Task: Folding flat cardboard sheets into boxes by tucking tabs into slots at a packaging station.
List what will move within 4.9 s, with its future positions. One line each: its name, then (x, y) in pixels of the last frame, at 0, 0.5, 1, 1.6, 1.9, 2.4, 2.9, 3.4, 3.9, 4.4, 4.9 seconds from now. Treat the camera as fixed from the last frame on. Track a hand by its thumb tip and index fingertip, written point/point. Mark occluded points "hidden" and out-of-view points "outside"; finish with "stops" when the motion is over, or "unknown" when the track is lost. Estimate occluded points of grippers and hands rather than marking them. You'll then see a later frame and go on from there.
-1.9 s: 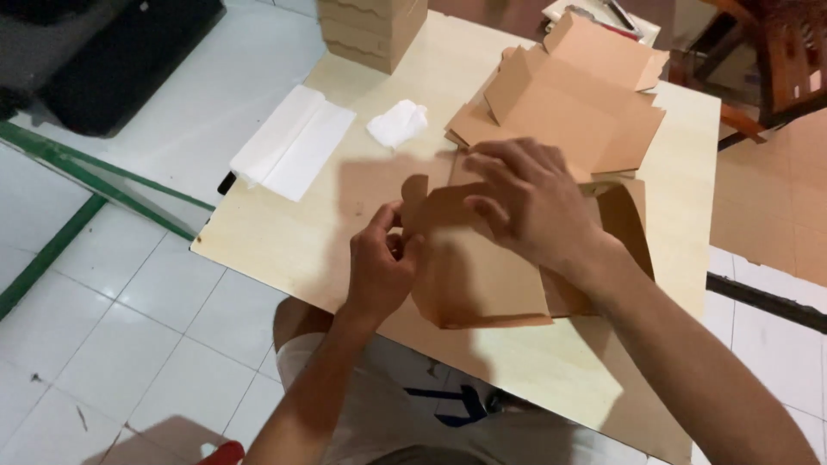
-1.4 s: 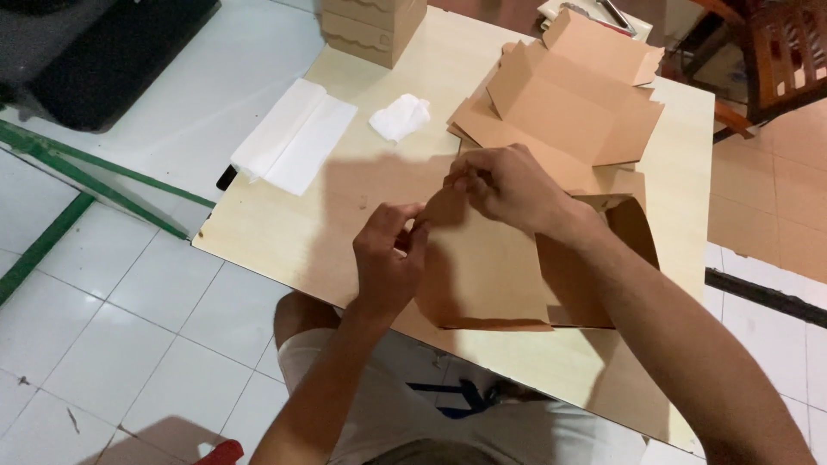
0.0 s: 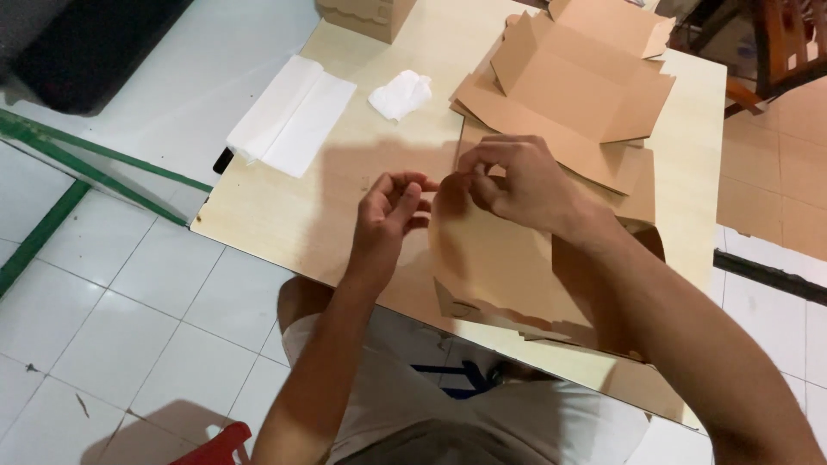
brown cardboard box with scalloped lid: (543, 274) (543, 282) (496, 262) (494, 261) (489, 250) (495, 263) (495, 271) (490, 254) (475, 272) (474, 286) (474, 295)
left hand: (421, 187)/(427, 183) (437, 252)/(446, 239) (403, 180)/(413, 174) (426, 163)/(441, 158) (413, 171)/(423, 152) (441, 204)/(424, 151) (434, 205)/(428, 151) (432, 177)/(442, 155) (447, 198)/(455, 202) (464, 237)/(459, 231) (466, 258)/(455, 240)
right hand: (477, 179)/(464, 183) (455, 204)/(436, 170) (515, 152)/(516, 143) (495, 160)/(500, 163) (509, 156)/(507, 149) (461, 163)/(462, 155) (429, 193)/(436, 181) (497, 191)/(499, 171) (500, 238)/(470, 195) (496, 248)/(501, 248) (470, 258)/(485, 263)

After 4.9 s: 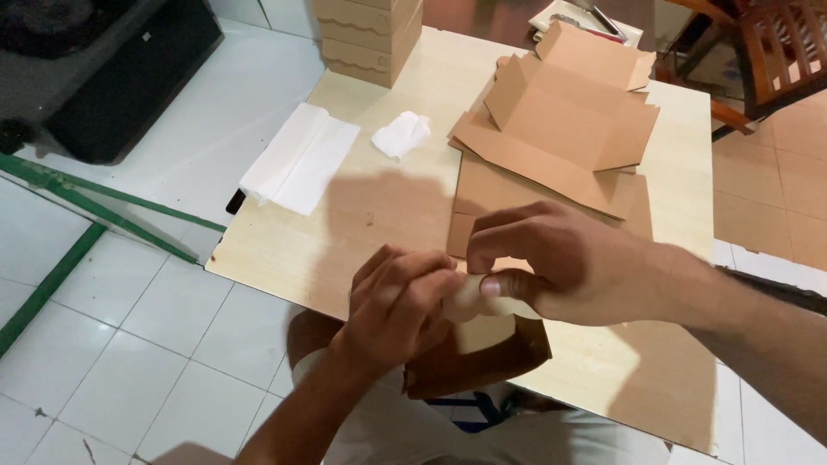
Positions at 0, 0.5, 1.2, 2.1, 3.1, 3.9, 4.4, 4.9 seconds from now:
brown cardboard box with scalloped lid: (476, 325) (477, 333) (469, 342) (470, 325) (451, 314) (441, 305) (483, 301) (484, 311)
left hand: (467, 290)/(456, 274) (484, 315)/(465, 280) (455, 307)/(442, 303) (441, 293)/(439, 291) (400, 282)/(377, 268) (478, 209)/(485, 181) (482, 178)/(486, 186) (488, 179)/(473, 197)
right hand: (470, 290)/(485, 294) (480, 292)/(500, 298) (465, 300)/(458, 305) (502, 270)/(487, 288) (525, 312)/(493, 260) (495, 212)/(504, 186) (511, 174)/(502, 172) (495, 189)/(489, 192)

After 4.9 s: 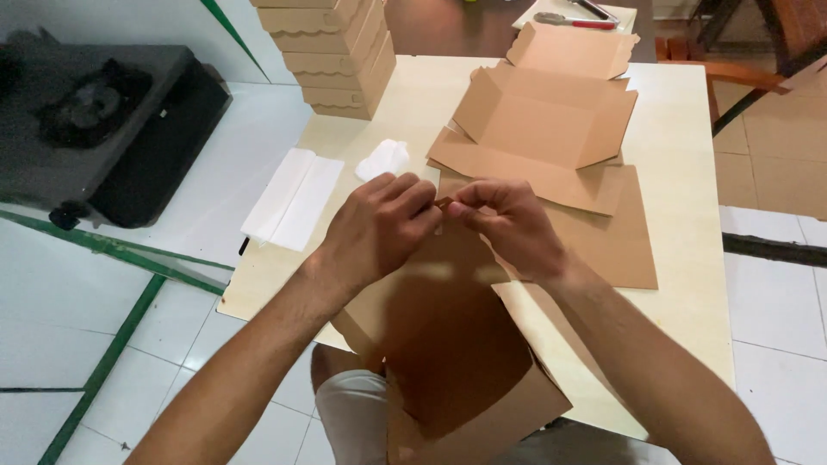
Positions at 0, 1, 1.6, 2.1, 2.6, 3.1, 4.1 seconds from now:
brown cardboard box with scalloped lid: (446, 329) (402, 356) (405, 348) (410, 345) (414, 341) (374, 156) (387, 152)
left hand: (432, 201)/(421, 220) (410, 259)/(392, 259) (417, 247)/(411, 246) (424, 243)/(417, 242) (432, 232)/(425, 235) (472, 182)/(474, 183) (440, 184)/(445, 185)
right hand: (447, 208)/(440, 212) (419, 238)/(419, 239) (422, 246)/(418, 239) (423, 241)/(427, 233) (431, 231)/(436, 226) (477, 179)/(478, 179) (463, 195)/(465, 195)

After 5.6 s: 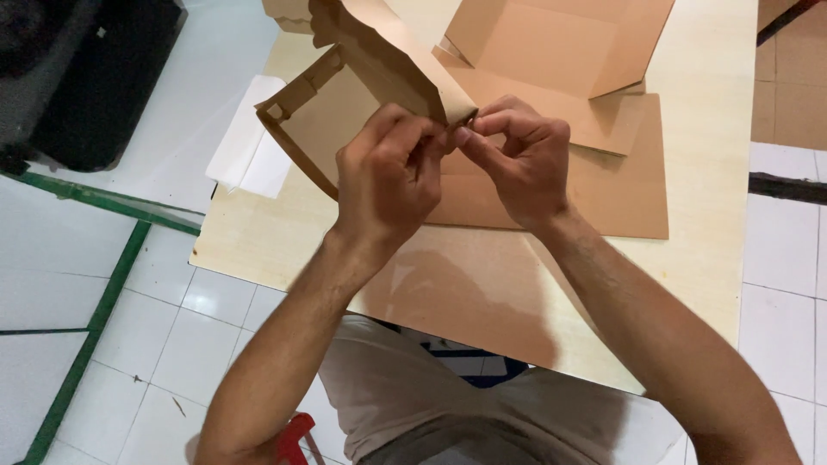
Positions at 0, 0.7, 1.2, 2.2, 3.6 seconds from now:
brown cardboard box with scalloped lid: (359, 93) (350, 107) (346, 136) (331, 176) (339, 180)
left hand: (437, 132)/(442, 137) (429, 139)/(443, 140) (452, 179)/(447, 166) (429, 168)/(434, 171) (436, 181)/(433, 194)
right hand: (457, 131)/(464, 132) (451, 145)/(459, 139) (449, 130)/(437, 120) (432, 151)/(427, 159) (416, 163)/(434, 167)

